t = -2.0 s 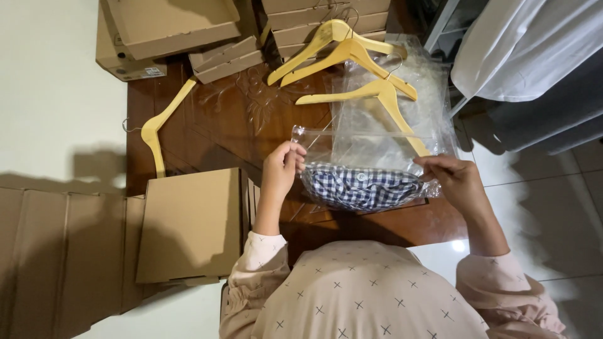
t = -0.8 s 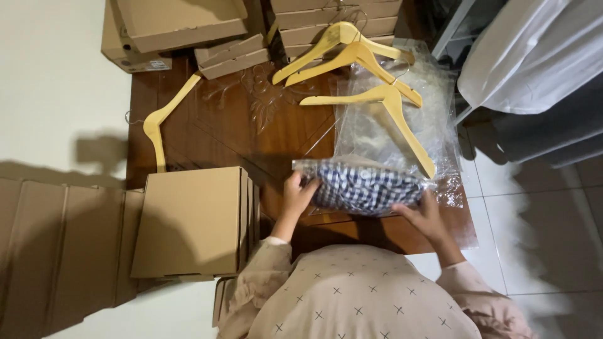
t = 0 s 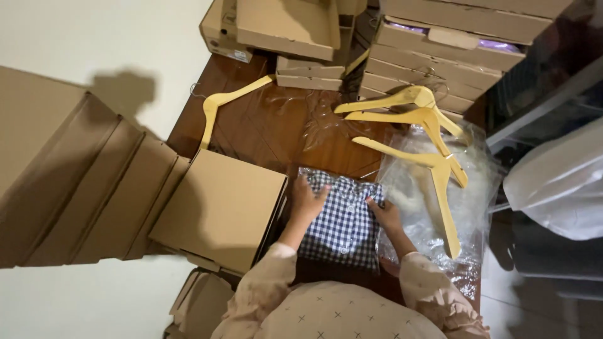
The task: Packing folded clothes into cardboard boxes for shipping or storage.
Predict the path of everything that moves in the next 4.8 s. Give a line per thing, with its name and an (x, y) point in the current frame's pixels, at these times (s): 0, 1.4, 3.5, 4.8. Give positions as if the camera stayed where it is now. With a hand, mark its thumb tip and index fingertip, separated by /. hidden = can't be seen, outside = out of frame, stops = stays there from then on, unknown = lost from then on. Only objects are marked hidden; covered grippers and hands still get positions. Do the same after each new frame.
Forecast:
blue checkered shirt in clear plastic bag: (339, 221) (310, 165) stops
brown cardboard mailer box with hinged lid: hidden hidden (196, 243) outside
left hand: (328, 187)/(310, 175) outside (240, 250)/(227, 246) outside/(130, 329)
right hand: (367, 201)/(377, 213) (278, 275)/(277, 277) (304, 149)/(305, 132) (213, 295)/(177, 283)

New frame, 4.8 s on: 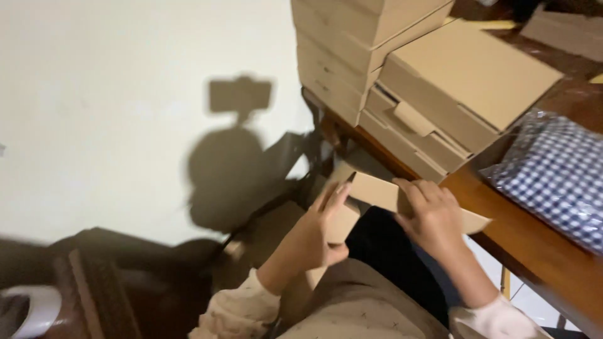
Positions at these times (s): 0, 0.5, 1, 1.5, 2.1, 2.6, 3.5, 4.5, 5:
blue checkered shirt in clear plastic bag: (558, 177) (558, 177) (558, 177) (558, 177) (558, 177) (536, 249) outside outside (589, 312)
brown cardboard mailer box with hinged lid: (377, 200) (591, 319) outside outside outside outside outside outside outside
left hand: (344, 244)/(346, 183) (511, 228)/(573, 211) (543, 212)/(582, 199) (565, 242)/(601, 230) outside (517, 261)/(509, 223) (581, 277)/(588, 236) (486, 274)/(506, 255) (490, 270)/(507, 257)
right hand: (400, 219)/(398, 180) outside outside outside outside (514, 237)/(526, 213) outside (573, 301)/(560, 270) (551, 296)/(553, 264)

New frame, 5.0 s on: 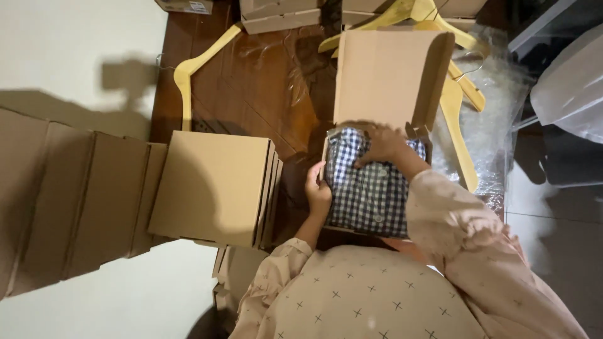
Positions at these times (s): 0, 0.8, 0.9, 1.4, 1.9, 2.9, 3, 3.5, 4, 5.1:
blue checkered shirt in clear plastic bag: (369, 186) (375, 161) (374, 161) (371, 166) stops
brown cardboard mailer box with hinged lid: (379, 141) (375, 125) (375, 125) (375, 125) (372, 131) (372, 136) (372, 132) (373, 141) (376, 150) (376, 163)
left hand: (322, 183)/(323, 162) (360, 142)/(348, 120) (362, 147)/(350, 123) (351, 141)/(335, 134) (321, 125)/(329, 129) (318, 131)/(326, 130) (319, 127)/(327, 123) (321, 122)/(325, 110) (328, 129)/(325, 112) (328, 142)/(325, 126)
right hand: (359, 175)/(355, 133) (361, 185)/(372, 158) (361, 184)/(372, 157) (360, 182)/(369, 156) (420, 117)/(416, 118) (402, 125)/(403, 124) (400, 123)/(406, 118) (412, 132)/(408, 124) (420, 136)/(421, 125) (414, 140)/(415, 119)

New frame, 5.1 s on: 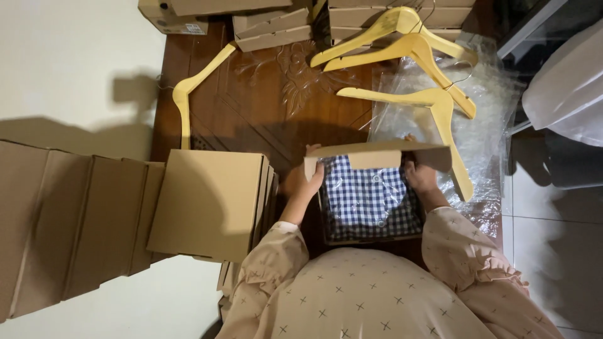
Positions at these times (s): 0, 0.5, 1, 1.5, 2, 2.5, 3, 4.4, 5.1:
brown cardboard mailer box with hinged lid: (371, 184) (368, 182) (363, 182) (357, 176) (354, 166) (356, 159) (357, 161) (352, 164) (352, 164)
left hand: (321, 162)/(318, 146) (320, 164)/(315, 150) (308, 151)/(319, 148) (325, 221)/(310, 177) (327, 193)/(313, 168) (328, 201)/(314, 173) (330, 208)/(314, 179) (312, 202)/(323, 197) (330, 213)/(322, 198)
right hand: (408, 158)/(408, 137) (403, 161)/(408, 135) (393, 171)/(398, 151) (396, 220)/(404, 179) (379, 215)/(390, 181) (374, 210)/(379, 193) (375, 213)/(377, 198) (374, 209)/(370, 211) (368, 202)/(364, 206)

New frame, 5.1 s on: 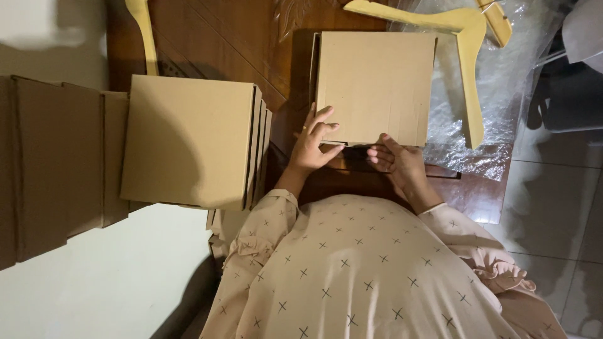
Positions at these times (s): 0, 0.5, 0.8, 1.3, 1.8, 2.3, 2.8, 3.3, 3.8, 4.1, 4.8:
left hand: (342, 148)/(335, 129) (342, 145)/(334, 127) (342, 146)/(334, 128) (346, 148)/(336, 127) (344, 147)/(335, 128) (344, 148)/(335, 128) (345, 145)/(335, 127) (345, 142)/(336, 128) (344, 140)/(336, 127) (347, 140)/(337, 127) (353, 140)/(339, 127)
right hand: (387, 137)/(381, 141) (387, 138)/(379, 142) (387, 139)/(380, 142) (388, 141)/(382, 144) (388, 144)/(380, 146) (387, 142)/(378, 145) (387, 144)/(380, 148) (386, 143)/(377, 147) (387, 145)/(380, 148) (388, 145)/(379, 149) (383, 149)/(377, 148)

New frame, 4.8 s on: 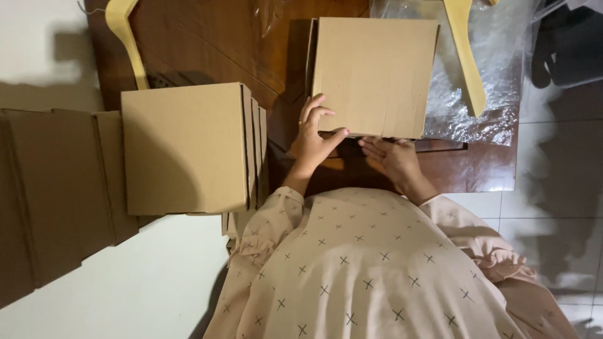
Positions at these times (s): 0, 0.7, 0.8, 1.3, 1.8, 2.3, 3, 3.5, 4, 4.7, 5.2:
brown cardboard mailer box with hinged lid: (373, 78) (365, 79) (366, 77) (370, 73) (368, 71) (370, 73) (367, 83) (359, 76) (360, 81) (355, 83) (350, 88)
left hand: (346, 130)/(331, 117) (343, 136)/(351, 126) (343, 136)/(352, 127) (345, 132)/(349, 109) (341, 129)/(352, 113) (341, 118)/(306, 89) (327, 130)/(316, 99) (329, 126)/(317, 108) (331, 70)/(308, 38) (327, 68)/(301, 29) (312, 123)/(298, 87)
right hand: (377, 137)/(371, 136) (378, 153)/(379, 144) (377, 149)/(377, 134) (377, 135)/(364, 122) (378, 138)/(364, 123) (376, 136)/(368, 122) (411, 108)/(423, 86) (399, 32)/(413, 3) (398, 41)/(415, 13) (390, 70)/(403, 52) (387, 107)/(400, 73)

